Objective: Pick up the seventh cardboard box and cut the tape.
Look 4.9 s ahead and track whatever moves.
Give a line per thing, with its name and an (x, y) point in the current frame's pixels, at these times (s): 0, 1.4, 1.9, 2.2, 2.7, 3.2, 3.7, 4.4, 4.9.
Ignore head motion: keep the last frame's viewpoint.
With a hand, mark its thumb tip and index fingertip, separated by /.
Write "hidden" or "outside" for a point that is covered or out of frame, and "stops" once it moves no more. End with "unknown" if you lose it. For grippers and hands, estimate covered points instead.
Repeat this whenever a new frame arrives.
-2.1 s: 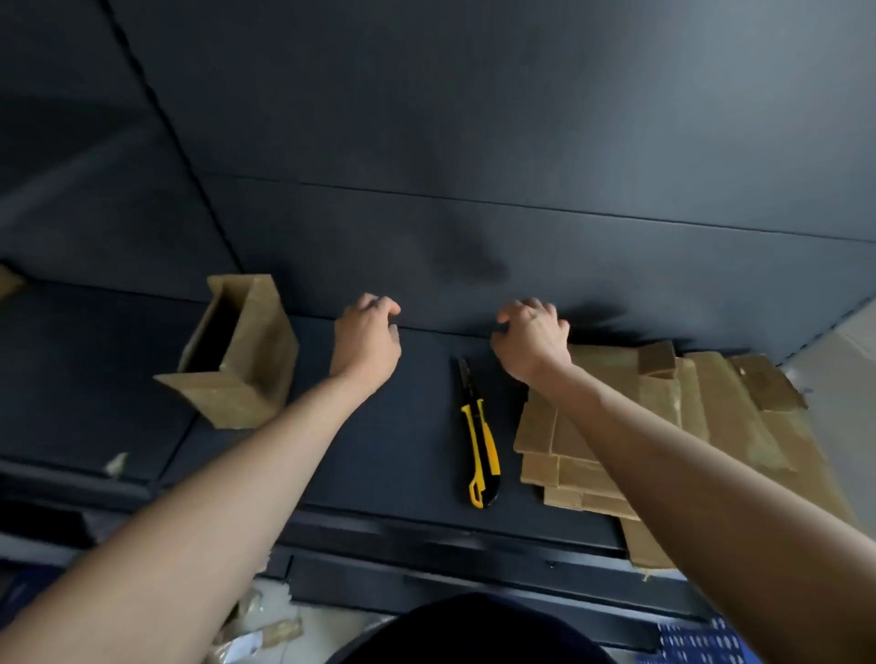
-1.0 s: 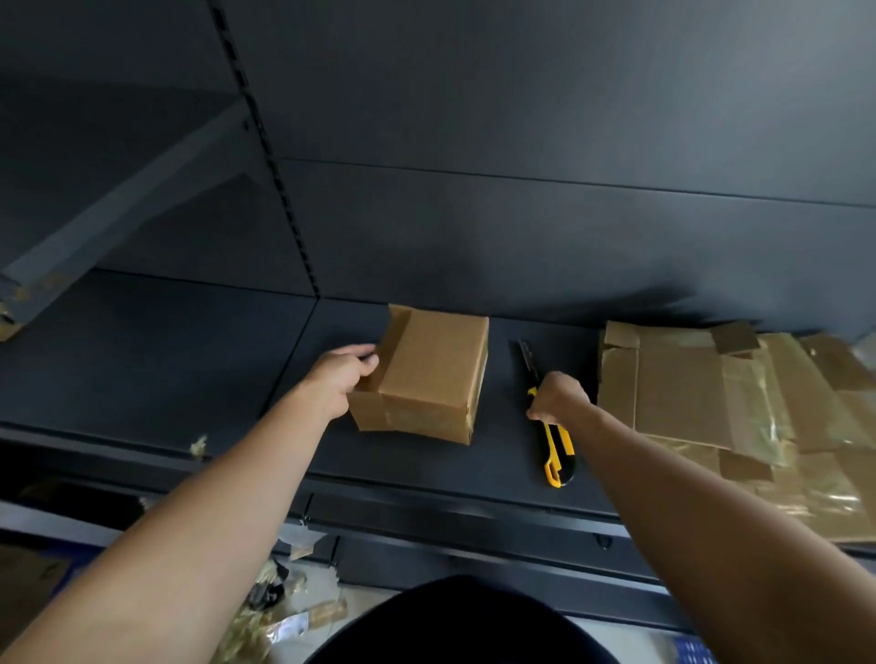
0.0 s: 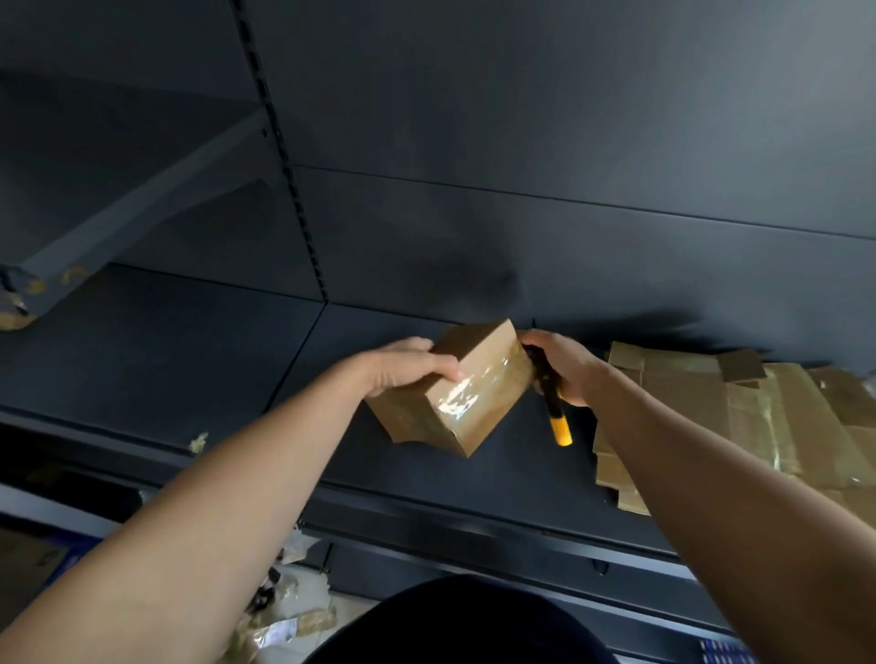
small brown cardboard box: (454, 390) (450, 386) (453, 388) (449, 380) (418, 375) (410, 387) (431, 390) (439, 395) (425, 377)
yellow and black utility knife: (550, 393) (556, 270) (573, 277) (604, 299) (639, 319) (503, 392) (541, 334) (530, 296) (649, 324)
left hand: (464, 376)/(450, 373) (462, 401)/(427, 315) (463, 403)/(437, 322) (459, 401)/(443, 313) (350, 366)/(422, 313) (431, 336)/(372, 316) (451, 386)/(417, 313) (446, 404)/(428, 328) (416, 400)/(414, 319)
right hand: (514, 339)/(516, 354) (502, 328)/(472, 317) (510, 332)/(488, 320) (548, 325)/(515, 316) (585, 326)/(564, 310) (463, 351)/(456, 360) (503, 334)/(493, 341) (482, 330)/(442, 332) (585, 340)/(569, 338)

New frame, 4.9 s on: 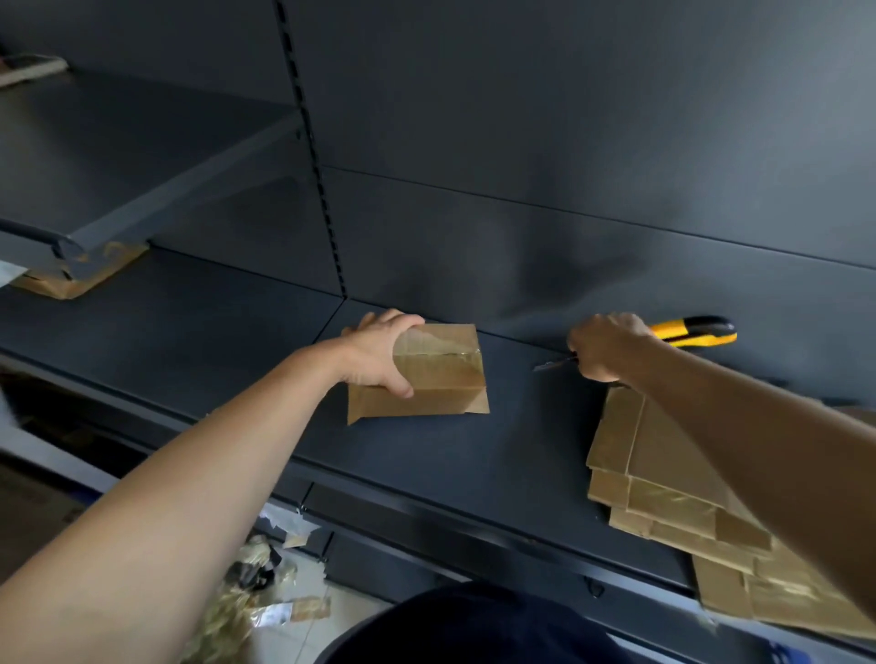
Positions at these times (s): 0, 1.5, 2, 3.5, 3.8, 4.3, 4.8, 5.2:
yellow and black utility knife: (650, 340) (534, 440) (546, 426) (549, 391) (547, 391) (563, 406) (558, 401) (554, 380)
left hand: (414, 395)/(422, 317) (421, 340)/(417, 330) (414, 338)/(435, 331) (414, 333)/(435, 334) (408, 335)/(438, 336) (461, 377)/(444, 342) (445, 401)/(435, 362) (431, 379)/(430, 371)
right hand: (588, 353)/(574, 350) (463, 354)/(466, 358) (520, 403)/(525, 387) (495, 336)/(503, 352) (510, 344)/(505, 360) (529, 363)/(517, 386) (523, 372)/(518, 394) (525, 367)/(531, 389)

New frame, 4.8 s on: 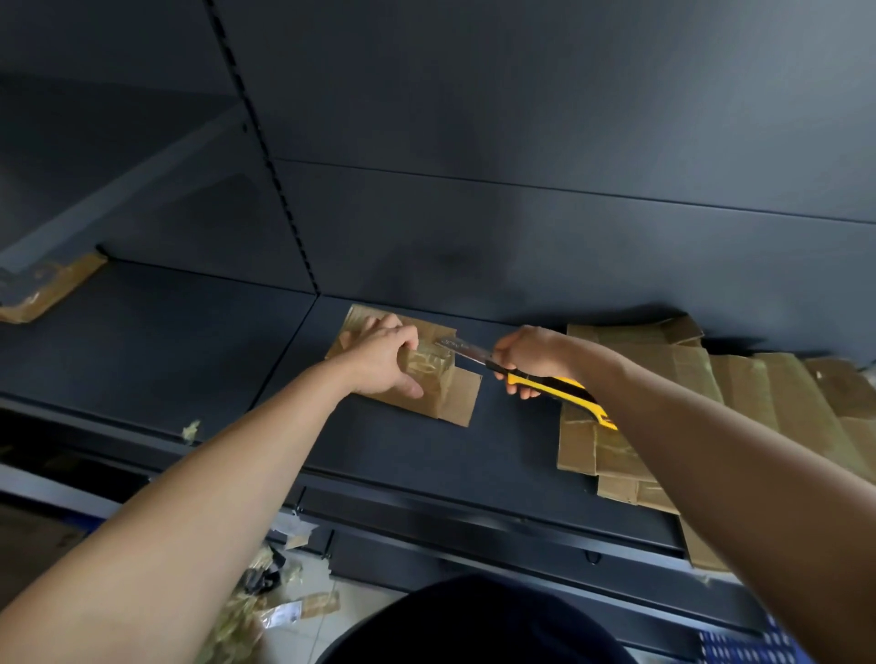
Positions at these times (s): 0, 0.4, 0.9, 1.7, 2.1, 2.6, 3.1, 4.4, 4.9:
small brown cardboard box: (408, 364) (417, 367) (423, 365) (412, 342) (412, 347) (426, 359) (435, 397) (400, 364) (403, 364)
yellow and black utility knife: (537, 382) (530, 362) (518, 364) (541, 367) (551, 369) (498, 382) (517, 412) (521, 340) (554, 337)
left hand: (425, 392)/(413, 354) (410, 371)/(407, 363) (415, 366)/(412, 361) (419, 343)/(402, 342) (385, 360)/(383, 345) (386, 337)/(387, 339) (418, 334)/(414, 346) (417, 353)/(421, 347) (422, 357)/(423, 349)
right hand: (502, 355)/(498, 378) (502, 350)/(510, 372) (484, 356)/(497, 373) (511, 353)/(522, 375) (508, 369)/(533, 380) (432, 341)/(453, 358) (457, 378)/(465, 395) (477, 327)/(507, 346) (462, 351)/(498, 359)

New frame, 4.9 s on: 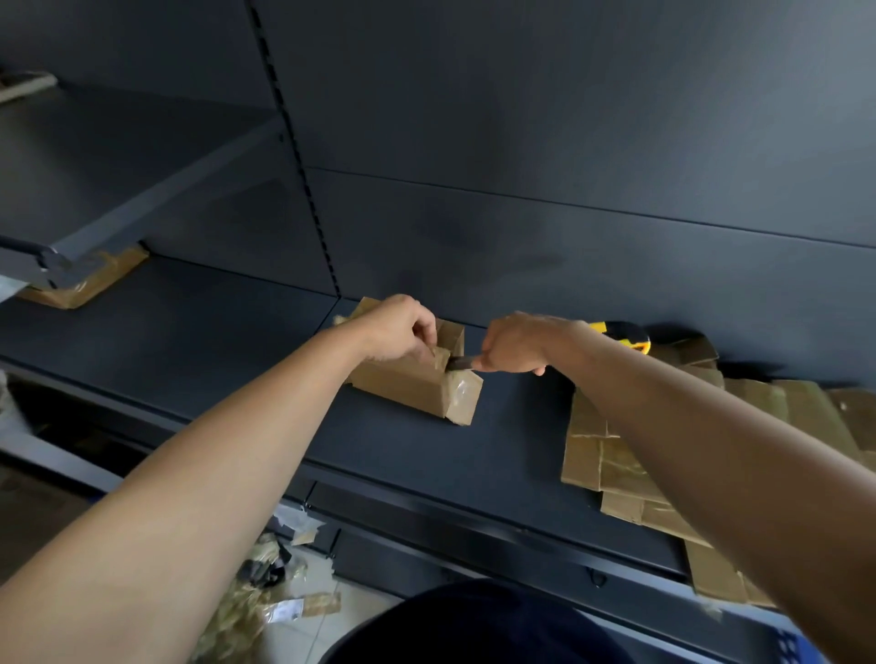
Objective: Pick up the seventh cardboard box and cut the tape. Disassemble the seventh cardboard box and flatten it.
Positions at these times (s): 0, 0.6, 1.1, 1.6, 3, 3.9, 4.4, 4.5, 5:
small brown cardboard box: (413, 367) (405, 362) (400, 371) (401, 364) (406, 379) (416, 367) (433, 340) (425, 347) (416, 355)
yellow and black utility knife: (561, 348) (544, 384) (542, 379) (540, 375) (519, 441) stops
left hand: (432, 361)/(434, 354) (419, 329)/(425, 323) (410, 361)/(420, 334) (415, 337)/(418, 322) (387, 342)/(365, 343) (392, 331)/(370, 306) (376, 300)/(374, 280) (370, 308)/(385, 297) (367, 284)/(378, 316)
right hand: (471, 357)/(506, 368) (487, 325)/(497, 358) (497, 345)/(493, 379) (467, 357)/(490, 375) (447, 288)/(466, 332) (441, 345)/(467, 336) (493, 333)/(487, 332) (489, 354)/(472, 334) (441, 356)/(469, 360)

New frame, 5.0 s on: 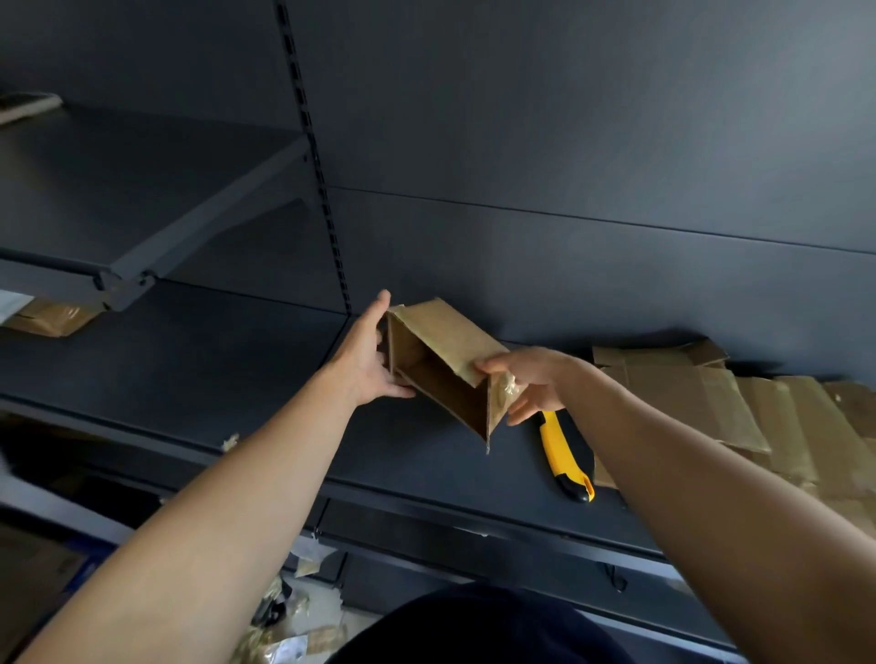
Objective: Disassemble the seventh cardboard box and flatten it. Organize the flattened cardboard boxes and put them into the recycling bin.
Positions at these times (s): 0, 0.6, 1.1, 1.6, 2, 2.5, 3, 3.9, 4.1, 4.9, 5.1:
small brown cardboard box: (449, 367) (440, 380) (459, 395) (456, 414) (455, 411) (472, 421) (467, 475) stops
yellow and black utility knife: (561, 446) (561, 446) (561, 446) (554, 438) (554, 427) (505, 385) (373, 406) (365, 392) stops
flattened taped cardboard box: (673, 400) (673, 400) (673, 400) (673, 400) (673, 400) (673, 400) (673, 400) (669, 400) (664, 389) (469, 418) (463, 414)
left hand: (400, 299)/(403, 331) (389, 340)/(399, 360) (409, 386)/(383, 369) (392, 380)/(401, 349) (440, 430)/(416, 371) (427, 402)/(431, 348) (346, 363)/(368, 360) (623, 407)/(607, 413) (619, 397)/(597, 400) (442, 416)/(399, 409) (441, 398)/(409, 398)
right hand: (474, 368)/(495, 371) (477, 366)/(496, 391) (492, 393)/(515, 394) (553, 440)/(560, 424) (546, 433)/(554, 418) (504, 396)/(514, 382) (358, 415)/(371, 407) (711, 410)/(746, 422) (710, 392)/(758, 400) (498, 438)/(522, 429) (491, 429)/(527, 426)

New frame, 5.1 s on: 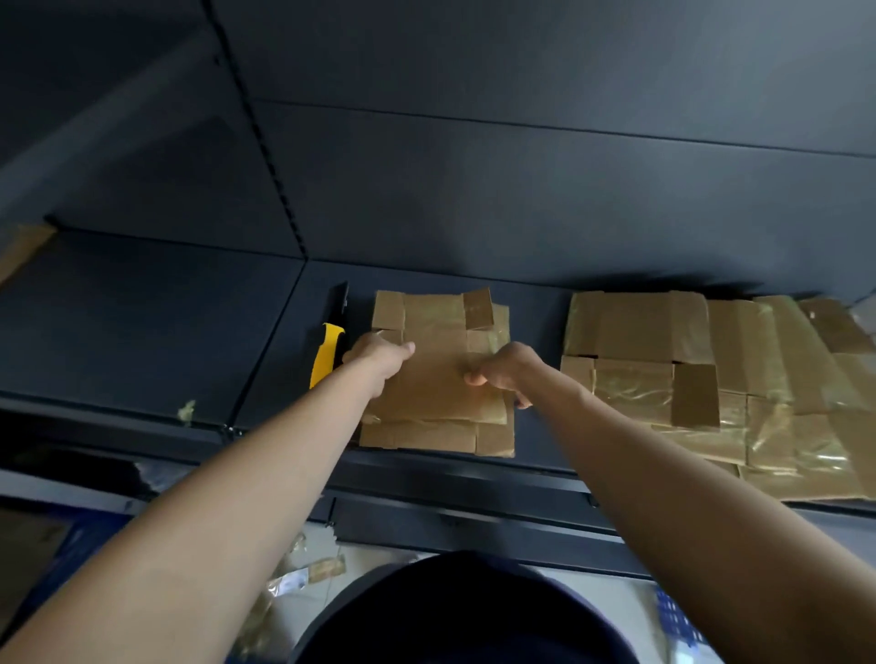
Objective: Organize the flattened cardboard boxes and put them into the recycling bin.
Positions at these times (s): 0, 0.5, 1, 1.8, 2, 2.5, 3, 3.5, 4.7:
flattened taped cardboard box: (437, 360) (445, 362) (455, 348) (451, 347) (447, 347) (451, 348) (457, 418) stops
flattened taped cardboard box: (639, 357) (639, 357) (639, 357) (640, 353) (635, 331) (608, 317) (461, 332) (451, 330) (519, 353)
left hand: (413, 344)/(379, 346) (428, 363)/(367, 340) (431, 326)/(393, 336) (427, 331)/(395, 329) (422, 327)/(383, 329) (425, 336)/(388, 318) (445, 329)/(400, 322) (431, 353)/(391, 318) (468, 343)/(418, 334)
right hand: (467, 373)/(504, 367) (488, 391)/(496, 385) (502, 374)/(527, 375) (666, 359)/(694, 362) (672, 330)/(679, 336) (657, 329)/(658, 339) (510, 330)/(528, 335) (492, 347)/(534, 351) (575, 344)/(589, 333)

